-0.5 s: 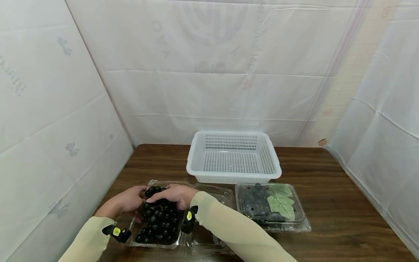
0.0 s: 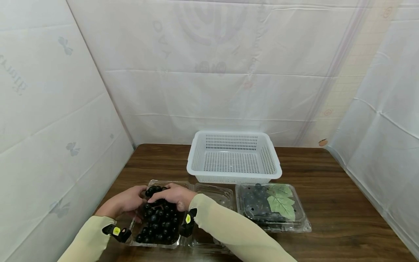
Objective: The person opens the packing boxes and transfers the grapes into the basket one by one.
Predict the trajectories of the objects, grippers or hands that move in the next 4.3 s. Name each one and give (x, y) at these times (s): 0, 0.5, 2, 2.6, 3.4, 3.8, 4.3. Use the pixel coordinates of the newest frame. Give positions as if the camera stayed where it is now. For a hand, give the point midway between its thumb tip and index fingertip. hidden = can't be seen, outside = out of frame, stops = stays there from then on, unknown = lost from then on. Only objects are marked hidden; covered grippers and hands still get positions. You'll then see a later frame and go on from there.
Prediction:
bunch of dark grapes: (160, 218) (161, 216) (167, 207) (168, 202) (176, 188) (182, 179) (192, 166)
right hand: (150, 194) (150, 194) (158, 181) (160, 175) (164, 163) (171, 154) (181, 143)

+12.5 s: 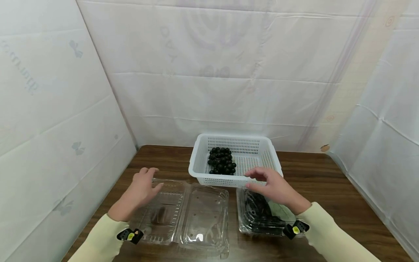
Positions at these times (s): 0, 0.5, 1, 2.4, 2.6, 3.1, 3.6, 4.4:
left hand: (154, 179) (172, 176) (198, 190) (233, 209) (233, 207) (234, 208) stops
right hand: (240, 182) (249, 199) (257, 207) (256, 222) (256, 223) (253, 222) (251, 220) (243, 220)

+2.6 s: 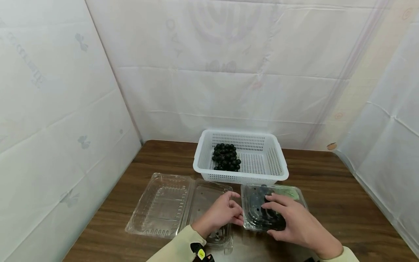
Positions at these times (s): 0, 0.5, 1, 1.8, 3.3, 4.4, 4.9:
right hand: (260, 220) (257, 219) (255, 218) (247, 217) (247, 214) (249, 216) (249, 217)

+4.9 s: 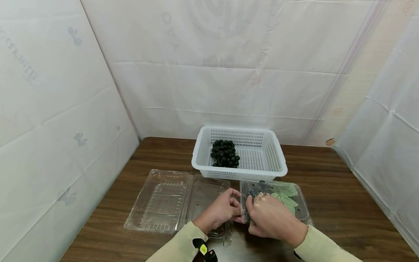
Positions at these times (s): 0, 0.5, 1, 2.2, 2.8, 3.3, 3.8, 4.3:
right hand: (247, 214) (247, 214) (248, 213) (278, 215) (286, 217) stops

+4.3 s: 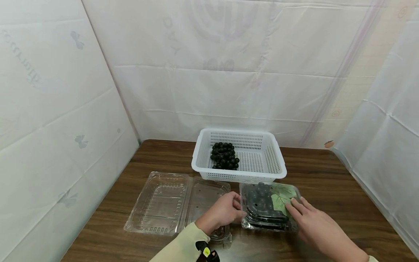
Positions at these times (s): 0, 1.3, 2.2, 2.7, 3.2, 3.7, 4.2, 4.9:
clear clamshell box of grapes with green leaves: (273, 206) (273, 205) (272, 207) (272, 210) (272, 212) (273, 216) (276, 217) (277, 218)
left hand: (240, 209) (239, 209) (239, 208) (238, 209) (234, 207) (234, 206) (237, 201) (234, 194)
right hand: (287, 220) (287, 218) (290, 213) (290, 211) (290, 204) (296, 203) (310, 197) (315, 199)

